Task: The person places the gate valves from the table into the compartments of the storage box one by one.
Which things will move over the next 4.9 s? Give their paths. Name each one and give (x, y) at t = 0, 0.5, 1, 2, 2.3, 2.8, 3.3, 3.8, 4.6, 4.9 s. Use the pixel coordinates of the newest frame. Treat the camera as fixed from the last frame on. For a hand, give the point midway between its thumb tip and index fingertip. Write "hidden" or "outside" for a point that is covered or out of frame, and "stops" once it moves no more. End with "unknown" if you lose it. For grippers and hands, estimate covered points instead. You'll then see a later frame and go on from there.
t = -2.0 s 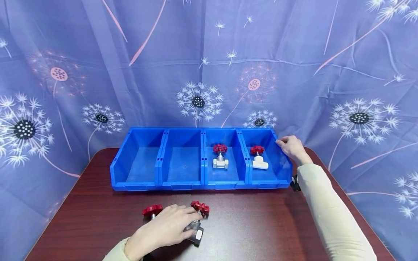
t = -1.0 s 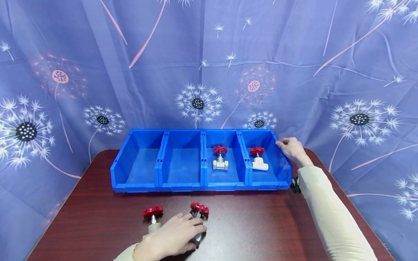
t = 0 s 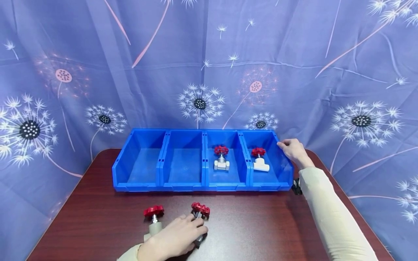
silver metal gate valve with red handwheel: (198, 225) (198, 224) (198, 224) (189, 196) (188, 185) (184, 174) (182, 167) (185, 163) stops
left hand: (203, 239) (202, 239) (201, 240) (195, 210) (195, 199) (191, 186) (191, 179) (195, 171) (194, 168) (193, 167)

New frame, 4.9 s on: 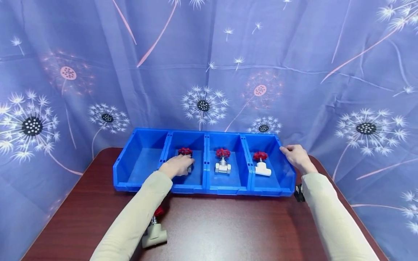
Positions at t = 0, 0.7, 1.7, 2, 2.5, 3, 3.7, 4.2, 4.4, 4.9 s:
left hand: (194, 169) (195, 168) (197, 169) (198, 168) (191, 168) (182, 185) (172, 216) (171, 224) (169, 231) (167, 236)

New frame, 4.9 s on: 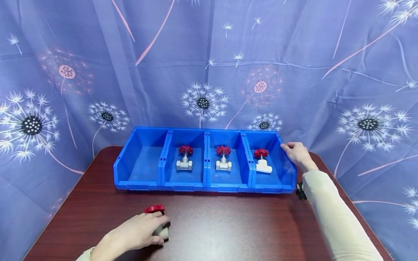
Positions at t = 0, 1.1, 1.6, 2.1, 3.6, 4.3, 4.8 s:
beige plastic gate valve with red handwheel: (156, 224) (157, 225) (156, 213) (151, 192) (146, 156) stops
left hand: (169, 234) (163, 241) (162, 229) (156, 208) (154, 168) stops

